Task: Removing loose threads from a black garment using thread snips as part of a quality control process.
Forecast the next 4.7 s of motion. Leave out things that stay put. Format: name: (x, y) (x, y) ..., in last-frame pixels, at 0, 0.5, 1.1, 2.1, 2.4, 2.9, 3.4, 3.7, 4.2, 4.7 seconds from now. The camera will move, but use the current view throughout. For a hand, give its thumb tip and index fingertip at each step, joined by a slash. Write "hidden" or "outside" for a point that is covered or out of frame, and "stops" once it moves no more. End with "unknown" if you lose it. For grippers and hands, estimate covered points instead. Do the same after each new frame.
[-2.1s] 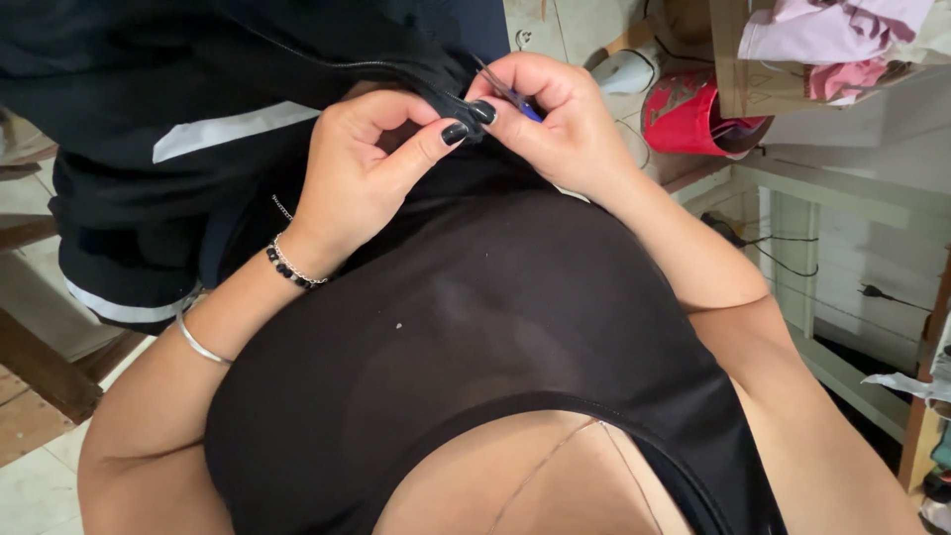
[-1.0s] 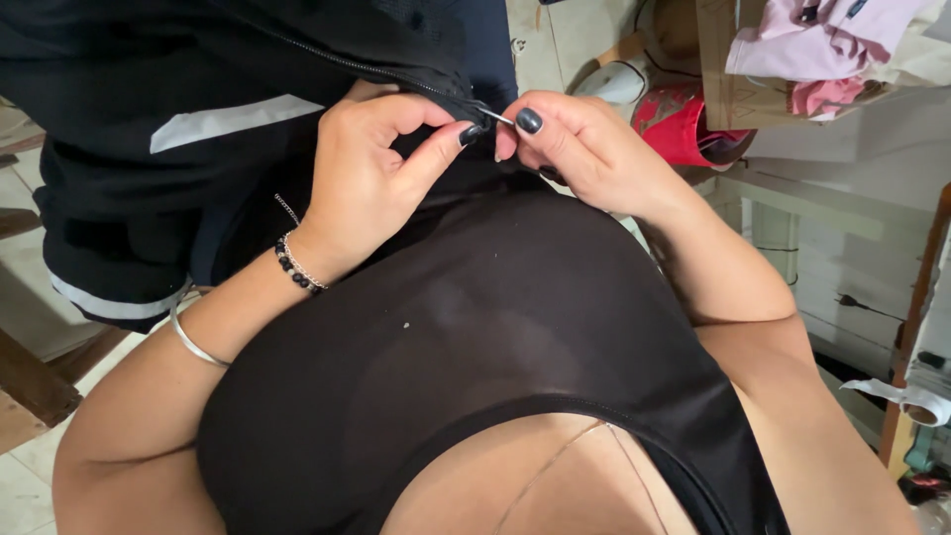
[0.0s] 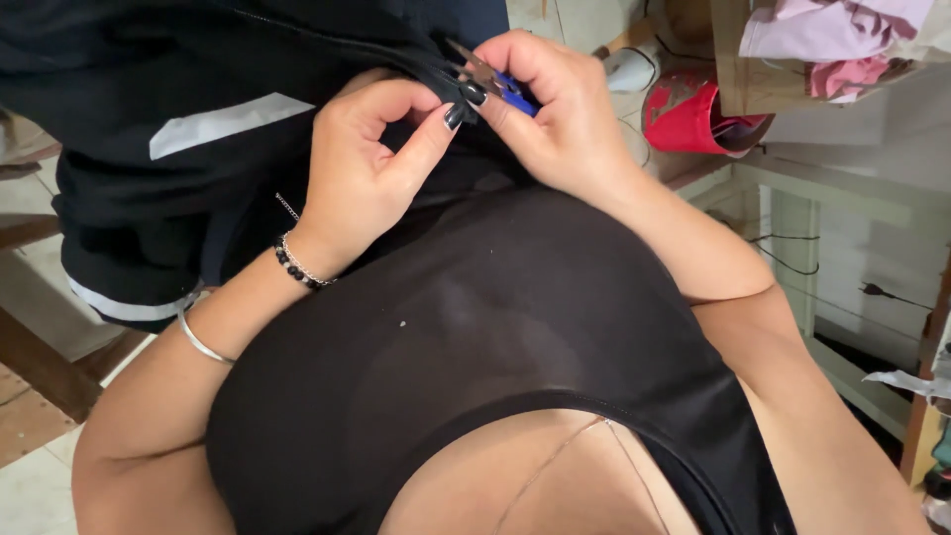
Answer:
black zippered jacket with gray stripes: (238, 98) (250, 85) (257, 92) (238, 93) (238, 90) (238, 89) (232, 90) (238, 93) stops
blue-handled thread snips: (502, 86) (507, 60) (528, 77) (514, 112) (510, 112) (505, 107) (565, 105) (516, 94) (521, 85) (501, 114)
left hand: (454, 108)/(442, 128) (462, 108)/(451, 110) (460, 118)/(448, 119) (455, 115)/(450, 109) (455, 110)/(455, 106) (456, 107)/(456, 104) (454, 113)/(448, 114) (449, 119)/(443, 134) (450, 116)/(440, 136) (459, 125)/(431, 154)
right hand: (467, 88)/(476, 82) (470, 74)/(465, 82) (481, 82)/(482, 86) (516, 95)/(501, 152) (510, 102)/(503, 152) (491, 99)/(502, 149) (521, 136)/(507, 132) (472, 105)/(467, 85) (475, 93)/(474, 83) (495, 125)/(489, 105)

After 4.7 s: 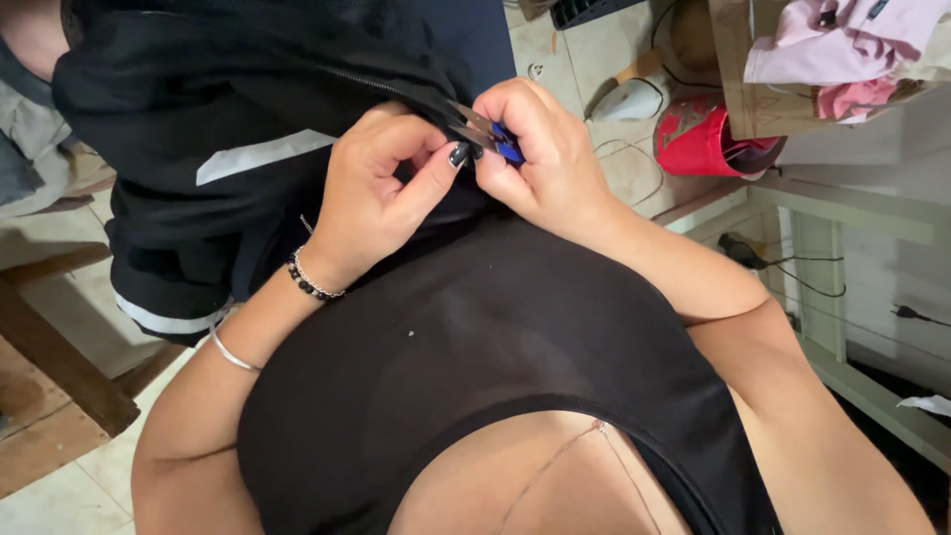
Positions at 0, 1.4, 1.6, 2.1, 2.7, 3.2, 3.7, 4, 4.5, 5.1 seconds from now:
blue-handled thread snips: (498, 138) (506, 152) (505, 146) (504, 145) (503, 142) (546, 121) (511, 131) (507, 133) (519, 126) (523, 141)
left hand: (459, 148)/(435, 175) (462, 151)/(454, 154) (459, 152)/(457, 148) (459, 142)/(453, 143) (466, 137)/(458, 144) (456, 140)/(455, 143) (454, 144)/(442, 166) (450, 146)/(441, 161) (453, 144)/(455, 150) (454, 154)/(457, 169)
right hand: (493, 148)/(486, 130) (509, 149)/(485, 172) (507, 140)/(487, 178) (505, 139)/(491, 172) (491, 133)/(508, 169) (487, 149)/(498, 117) (474, 139)/(470, 122) (473, 130)/(475, 129) (480, 126)/(478, 121) (472, 147)/(491, 130)

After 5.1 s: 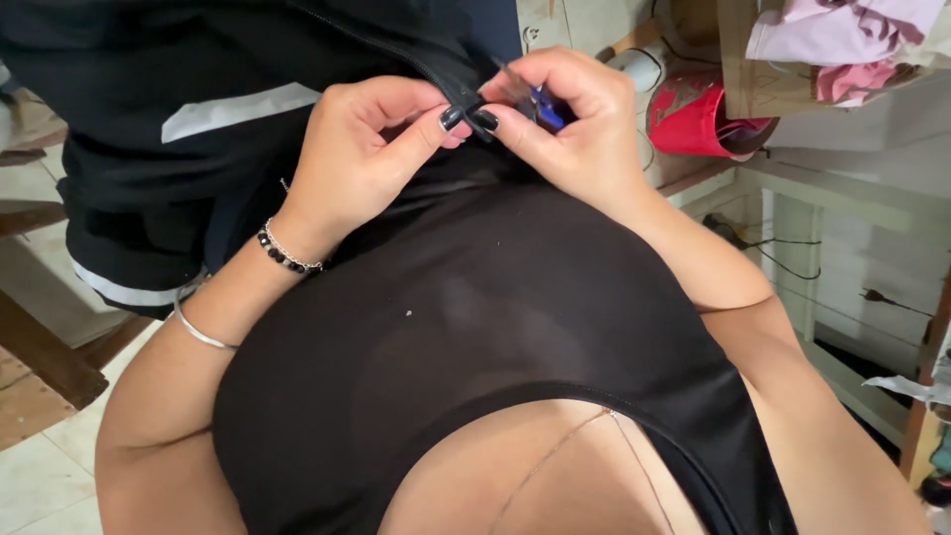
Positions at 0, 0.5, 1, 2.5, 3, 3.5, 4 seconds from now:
blue-handled thread snips: (539, 104) (524, 105) (519, 125) (532, 107) (518, 108) (544, 105) (527, 98)
left hand: (463, 115)/(464, 133) (460, 117)/(464, 132) (479, 105)/(482, 116) (462, 116)/(462, 124) (459, 119)/(457, 125) (474, 113)/(469, 122) (448, 122)/(448, 128)
right hand: (483, 108)/(504, 89) (500, 111)/(490, 95) (523, 127)/(523, 132) (500, 113)/(487, 91) (507, 113)/(492, 96) (489, 120)/(496, 89) (497, 103)/(497, 95)

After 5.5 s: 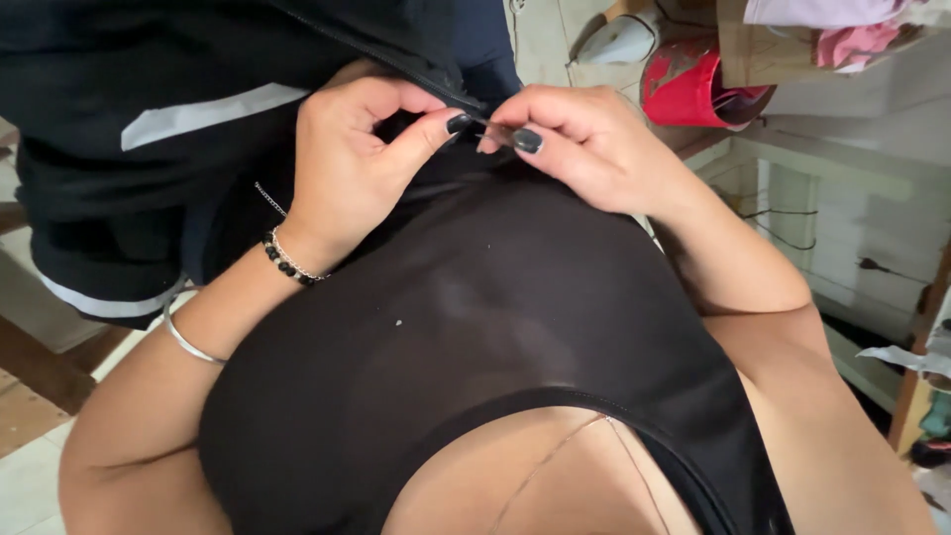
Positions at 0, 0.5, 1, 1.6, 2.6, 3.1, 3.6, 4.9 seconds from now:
black zippered jacket with gray stripes: (214, 89) (200, 114) (215, 104) (205, 110) (203, 107) (207, 107) (209, 98) (47, 70)
blue-handled thread snips: (514, 137) (498, 110) (512, 121) (495, 116) (500, 124) (497, 107) (516, 91) hidden
left hand: (457, 114)/(443, 113) (455, 118)/(442, 122) (459, 118)/(444, 123) (453, 114)/(444, 117) (453, 123)/(443, 126) (441, 128)/(430, 132) (456, 129)/(440, 142) (446, 111)/(419, 56)
right hand: (518, 137)/(489, 140) (504, 105)/(481, 146) (511, 99)/(488, 154) (497, 112)/(488, 148) (504, 127)/(505, 153) (491, 115)/(476, 92) (476, 100)/(481, 105) unknown

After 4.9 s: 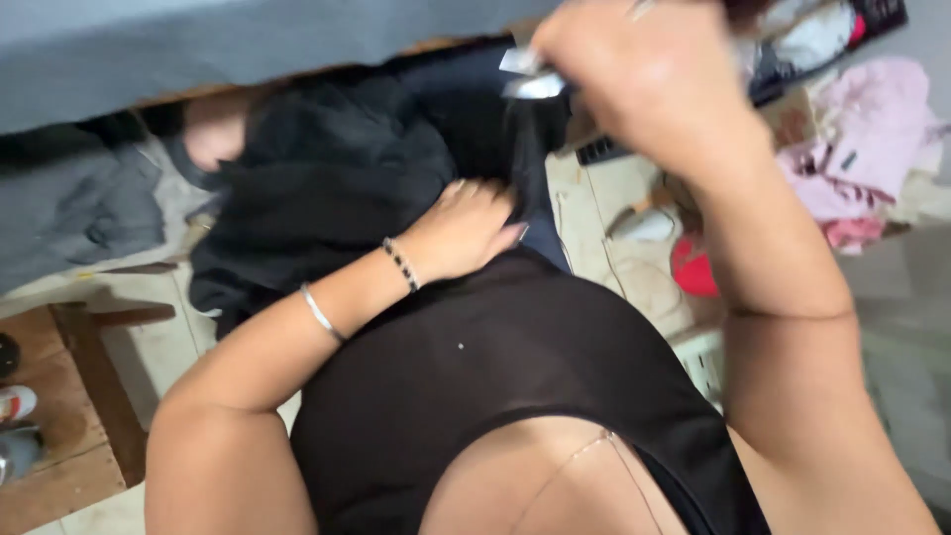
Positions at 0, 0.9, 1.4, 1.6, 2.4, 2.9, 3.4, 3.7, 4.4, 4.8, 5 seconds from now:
black zippered jacket with gray stripes: (334, 178) (359, 181) (402, 175) (410, 189) (417, 193) (413, 194) (400, 194) (402, 194) (409, 188) (400, 195) (396, 197)
blue-handled thread snips: hidden (542, 146) (576, 175) (592, 189) (589, 195) (591, 198) (589, 199) (582, 196) (603, 238) (589, 232) (585, 231)
left hand: (526, 223)/(514, 194) (457, 169)/(451, 172) (538, 189)/(533, 202) (544, 197)/(538, 199) (544, 208)/(530, 212) (544, 211)/(540, 209) (551, 212)/(531, 218) (554, 218)/(529, 224) (556, 222)/(535, 226) (556, 221)/(540, 224) (558, 223)/(544, 224)

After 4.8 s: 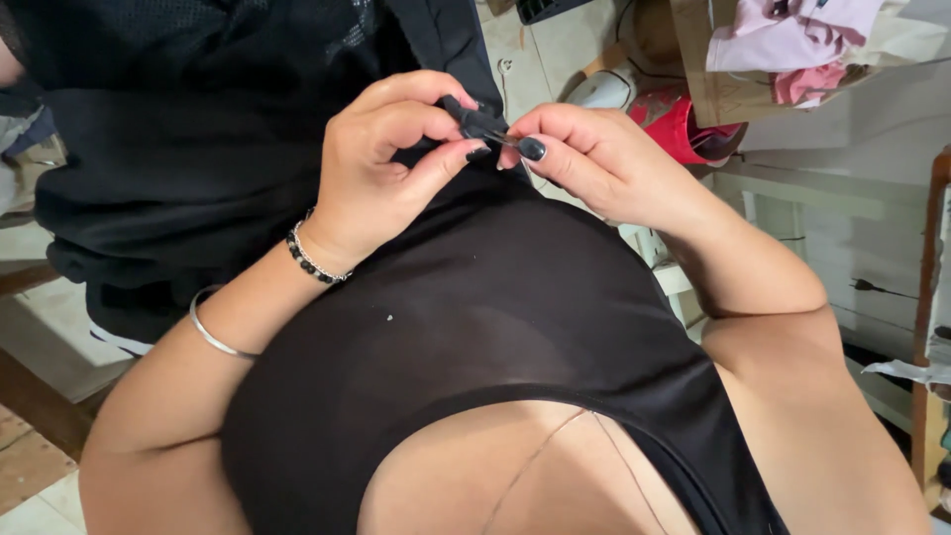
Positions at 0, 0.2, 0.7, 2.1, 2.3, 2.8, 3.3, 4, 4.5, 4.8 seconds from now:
black zippered jacket with gray stripes: (229, 140) (225, 143) (235, 140) (248, 139) (244, 140) (242, 141) (238, 144) (246, 142) stops
blue-handled thread snips: (523, 146) (518, 145) (513, 146) (526, 108) (511, 103) (528, 146) (518, 156) (514, 161) (512, 164) (508, 167)
left hand: (477, 139)/(456, 147) (480, 140)/(460, 146) (483, 141)/(465, 150) (482, 147)/(465, 163) (480, 150)/(457, 167) (472, 145)/(438, 170) (475, 147)/(449, 174) (477, 155)/(449, 181) stops
right hand: (530, 147)/(506, 149) (526, 147)/(503, 154) (513, 144)/(508, 174) (493, 122)/(492, 129) (484, 126)/(479, 121) (537, 145)/(518, 148) (530, 156)/(520, 160) (517, 158)/(514, 178) (515, 165)/(518, 168) (517, 168)/(513, 172)

